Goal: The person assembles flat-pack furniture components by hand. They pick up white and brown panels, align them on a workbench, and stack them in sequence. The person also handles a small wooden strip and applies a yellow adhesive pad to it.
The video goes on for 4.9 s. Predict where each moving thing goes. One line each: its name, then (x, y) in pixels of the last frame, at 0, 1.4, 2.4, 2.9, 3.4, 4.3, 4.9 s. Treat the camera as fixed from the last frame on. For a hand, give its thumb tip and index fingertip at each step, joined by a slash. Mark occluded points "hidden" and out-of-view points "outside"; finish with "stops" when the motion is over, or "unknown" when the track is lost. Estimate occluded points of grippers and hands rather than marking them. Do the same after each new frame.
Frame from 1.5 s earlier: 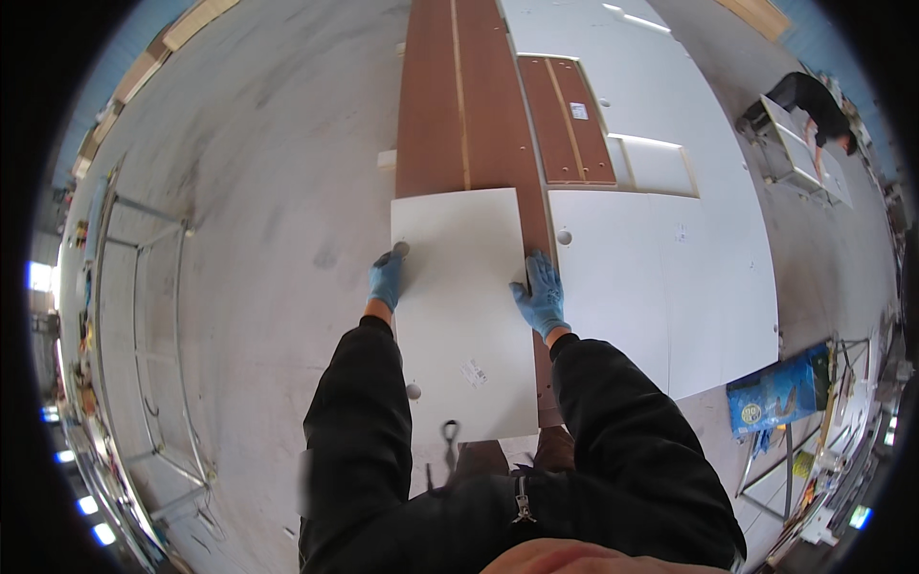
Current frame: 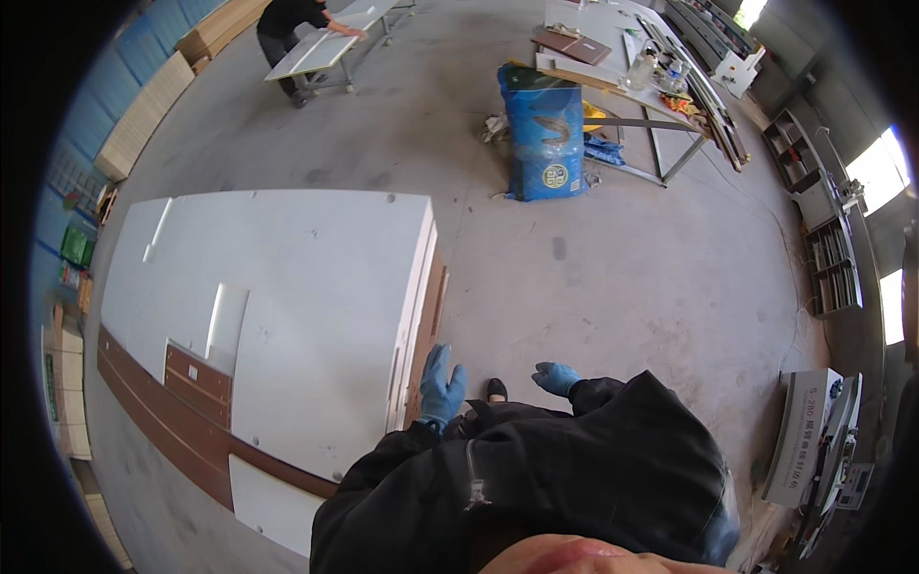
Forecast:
left hand: (457, 370)/(444, 350) (433, 131)/(433, 138) (421, 59)/(420, 63) (424, 50)/(420, 52) outside outside outside
right hand: (532, 376)/(538, 367) (505, 94)/(506, 98) (481, 29)/(484, 34) (510, 5)/(514, 10) (539, 4)/(542, 10) outside outside

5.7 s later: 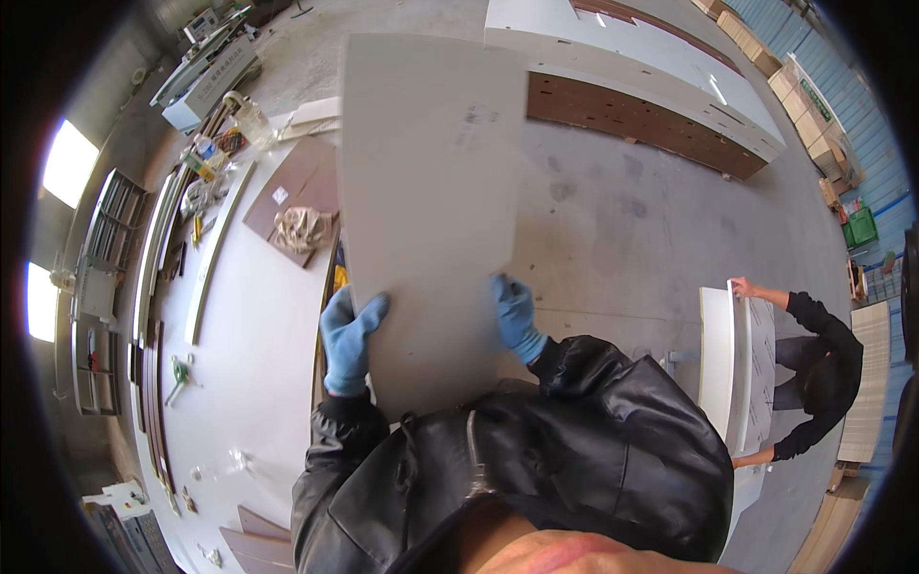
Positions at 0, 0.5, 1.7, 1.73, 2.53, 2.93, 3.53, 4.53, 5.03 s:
narrow white panel with label: (431, 215) (562, 100) outside outside outside outside outside stops
left hand: (380, 301)/(381, 289) (493, 107)/(495, 105) outside/(456, 5) outside/(457, 2) outside outside outside outside outside
right hand: (496, 274)/(499, 301) (590, 148)/(571, 150) (519, 7)/(510, 13) (518, 5)/(509, 12) outside outside outside/(522, 2) (527, 1)/(540, 1) (528, 3)/(543, 4)

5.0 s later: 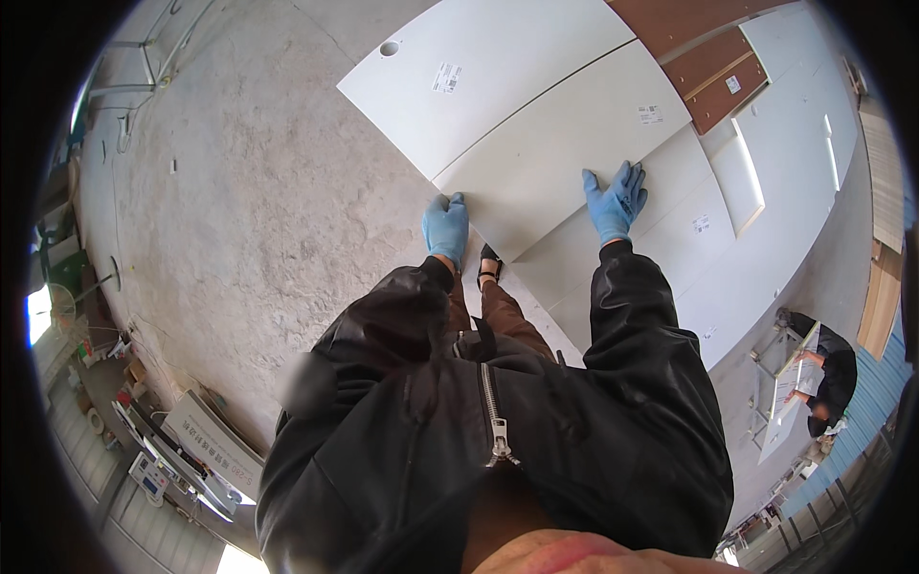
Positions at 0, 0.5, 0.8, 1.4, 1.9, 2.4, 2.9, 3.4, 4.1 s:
narrow white panel with label: (564, 146) (562, 144) (561, 140) (560, 143) (570, 136) (601, 133) (601, 133) (601, 133) hidden
left hand: (458, 196)/(459, 207) (456, 195)/(462, 200) (454, 196)/(460, 202) (451, 192)/(454, 201) (442, 187)/(442, 192) (493, 266)/(495, 242) (600, 391)/(611, 378) (622, 438)/(626, 433) (654, 473)/(655, 468)
right hand: (587, 173)/(629, 163) (585, 173)/(627, 162) (584, 173)/(627, 162) (583, 172)/(625, 162) (588, 180)/(626, 172) (555, 340)/(583, 339) (571, 420)/(582, 421) (573, 456)/(572, 451) (624, 507)/(623, 504)

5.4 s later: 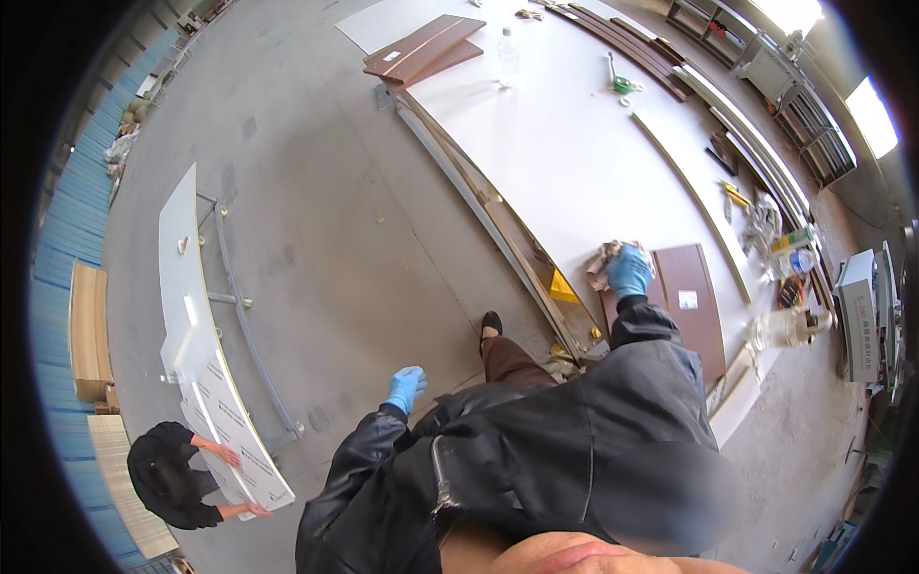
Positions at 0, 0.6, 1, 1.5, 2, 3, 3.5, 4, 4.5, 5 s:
crumpled beige rag: (615, 263) (612, 151) (615, 158) (615, 158) (615, 158) (615, 158) hidden hidden hidden hidden
wide brown grooved panel with drilled holes: (447, 59) (447, 59) (447, 59) (447, 59) (421, 63) (422, 99) (519, 143) (666, 145) (748, 257) (775, 471)
wide brown grooved panel: (675, 309) (675, 309) (675, 309) (675, 309) (675, 309) (675, 309) (675, 309) (656, 330) (629, 375) outside
left hand: (419, 368)/(421, 368) (394, 170)/(396, 177) (384, 83)/(386, 101) (385, 81)/(390, 90) (362, 43)/(365, 47) (415, 78)/(426, 94) (473, 68)/(491, 88) (608, 69)/(624, 94) (713, 160)/(720, 185) (703, 484)/(739, 455)
right hand: (611, 251)/(619, 252) (594, 166)/(616, 156) (448, 136)/(458, 131) (413, 108)/(408, 125) (416, 96)/(414, 108) (385, 146)/(387, 159) (508, 262)/(508, 257) (622, 372)/(616, 375) (596, 425)/(600, 421) outside

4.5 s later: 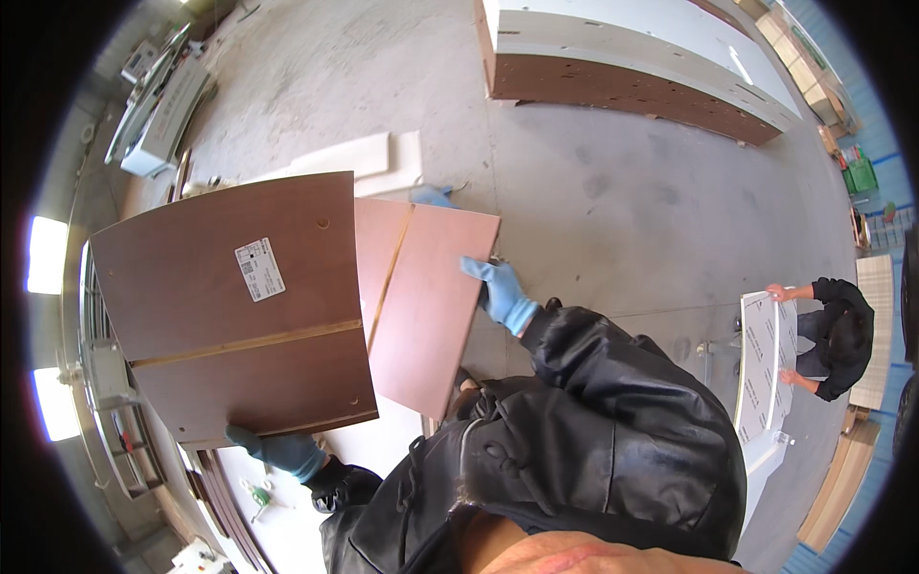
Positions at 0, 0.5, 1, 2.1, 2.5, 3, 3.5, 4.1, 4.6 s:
wide brown grooved panel with drilled holes: (237, 309) (328, 93) (403, 21) outside outside outside outside outside outside
wide brown grooved panel: (416, 294) (634, 79) (624, 77) outside outside outside outside outside outside
left hand: (233, 432)/(234, 401) (417, 164)/(361, 165) (400, 60)/(383, 60) outside outside outside outside outside outside
right hand: (470, 260)/(462, 256) (697, 103)/(676, 98) (681, 67)/(669, 73) outside outside outside outside outside outside

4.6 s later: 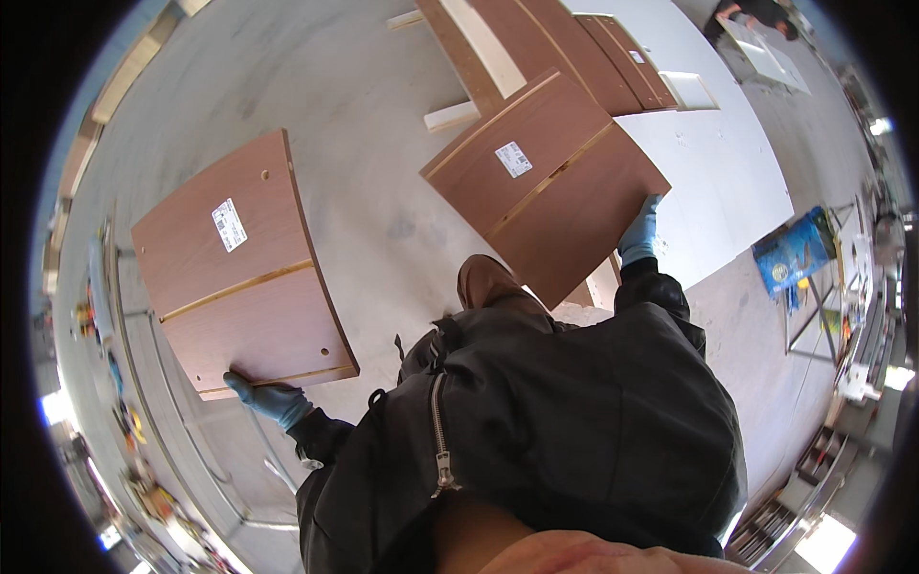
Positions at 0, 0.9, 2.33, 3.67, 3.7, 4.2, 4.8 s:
wide brown grooved panel with drilled holes: (241, 273) (334, 78) (486, 33) (499, 45) (499, 45) (498, 59) (513, 46)
wide brown grooved panel: (546, 184) (562, 146) (568, 118) (568, 118) (568, 118) (564, 114) (570, 109)
left hand: (226, 377)/(231, 351) (260, 98)/(275, 100) (438, 16)/(445, 28) (485, 14)/(466, 15) (486, 16)/(467, 16) (489, 27)/(473, 20) (511, 45)/(518, 26)
right hand: (658, 193)/(640, 194) (640, 163)/(628, 176) (537, 81)/(546, 84) (485, 81)/(488, 93) (485, 79)/(489, 90) (529, 107)/(560, 101) (531, 111)/(553, 111)

